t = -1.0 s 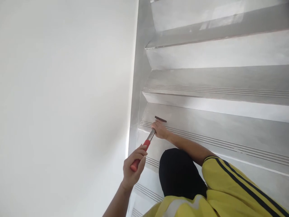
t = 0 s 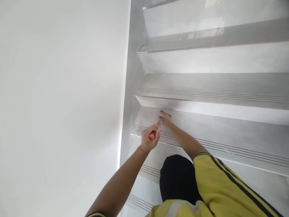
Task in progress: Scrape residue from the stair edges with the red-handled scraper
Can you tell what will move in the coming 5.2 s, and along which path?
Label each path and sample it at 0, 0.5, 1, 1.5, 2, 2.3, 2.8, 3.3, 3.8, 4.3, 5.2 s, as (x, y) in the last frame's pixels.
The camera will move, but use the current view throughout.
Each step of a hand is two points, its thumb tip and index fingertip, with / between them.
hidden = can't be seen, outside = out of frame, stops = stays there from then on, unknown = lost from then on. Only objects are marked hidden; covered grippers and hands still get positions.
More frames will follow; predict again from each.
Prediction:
red-handled scraper: (159, 124) (163, 127) (176, 129) (173, 133) (150, 113) (145, 119) (141, 130) (141, 120) (137, 122) (137, 127) (137, 120)
left hand: (161, 136)/(161, 139) (164, 139)/(165, 141) (177, 147)/(178, 149) (174, 142)/(174, 143) (139, 108)/(137, 111) (138, 121)/(137, 125) (141, 130)/(140, 138) (138, 128)/(137, 136) (135, 130)/(133, 136) (133, 134)/(132, 141) (132, 127)/(131, 134)
right hand: (159, 120)/(160, 123) (163, 120)/(165, 123) (174, 123)/(176, 126) (176, 121)/(176, 124) (159, 112)/(158, 114) (147, 115)/(148, 117) (145, 120)/(146, 121) (143, 118)/(144, 119) (140, 116)/(141, 118) (139, 118)/(140, 120) (140, 114)/(141, 116)

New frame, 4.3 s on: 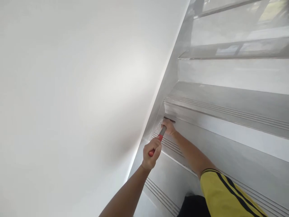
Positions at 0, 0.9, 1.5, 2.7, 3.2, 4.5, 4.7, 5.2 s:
red-handled scraper: (161, 136) (162, 128) (156, 149) (157, 155) (173, 143) (169, 146) (163, 168) (160, 152)
left hand: (161, 146)/(158, 154) (161, 137)/(158, 144) (157, 166)/(153, 177) (159, 172)/(156, 181) (178, 165)/(173, 173) (171, 173)/(167, 184) (170, 188)/(166, 200) (165, 174)/(161, 185)
right hand: (162, 126)/(162, 128) (163, 122)/(164, 124) (157, 136)/(159, 138) (159, 137)/(161, 139) (171, 132)/(174, 136) (168, 136)/(171, 140) (164, 143)/(167, 146) (161, 138)/(163, 141)

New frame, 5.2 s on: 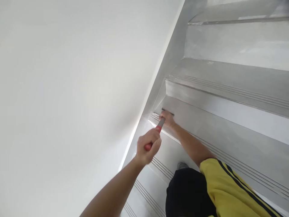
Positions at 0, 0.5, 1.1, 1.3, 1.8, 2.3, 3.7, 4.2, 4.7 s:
red-handled scraper: (159, 128) (165, 134) (157, 139) (206, 156) (209, 168) outside outside outside outside
left hand: (162, 143)/(158, 151) (167, 155)/(163, 163) (147, 163)/(144, 171) (200, 176)/(198, 177) (215, 187)/(211, 185) unknown
right hand: (161, 118)/(163, 121) (167, 120)/(169, 123) (165, 126)/(165, 128) (215, 143)/(215, 147) (219, 162)/(218, 162) outside/(265, 215) outside outside outside

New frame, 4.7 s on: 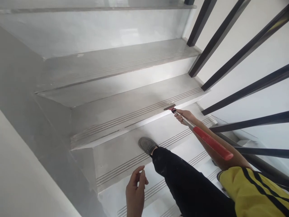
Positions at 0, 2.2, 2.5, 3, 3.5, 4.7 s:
red-handled scraper: (194, 128) hidden (186, 127) (183, 125) (183, 125) (184, 129)
left hand: (144, 171)/(143, 168) (137, 165)/(136, 163) (138, 167)/(138, 165) (138, 166)/(137, 165) (137, 165)/(136, 163) (137, 168)/(137, 166)

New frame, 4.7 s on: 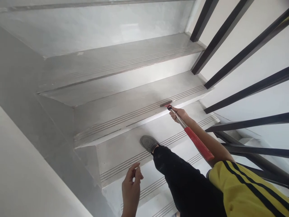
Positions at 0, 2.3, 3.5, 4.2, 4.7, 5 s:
red-handled scraper: (186, 128) (184, 118) (121, 181) (148, 133) (155, 132) (155, 131)
left hand: (139, 167)/(139, 164) (204, 138)/(203, 128) outside (150, 208)/(150, 197) (146, 197)/(149, 189) (149, 195)/(151, 188)

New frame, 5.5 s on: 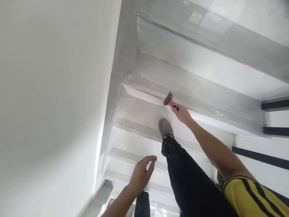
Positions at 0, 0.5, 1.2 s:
red-handled scraper: (186, 119) (178, 120) (174, 120)
left hand: (152, 163)/(156, 160) (152, 163)/(155, 161) (156, 157)/(160, 155)
right hand: (171, 109)/(175, 112) (166, 109)/(171, 112) (155, 101)/(160, 107)

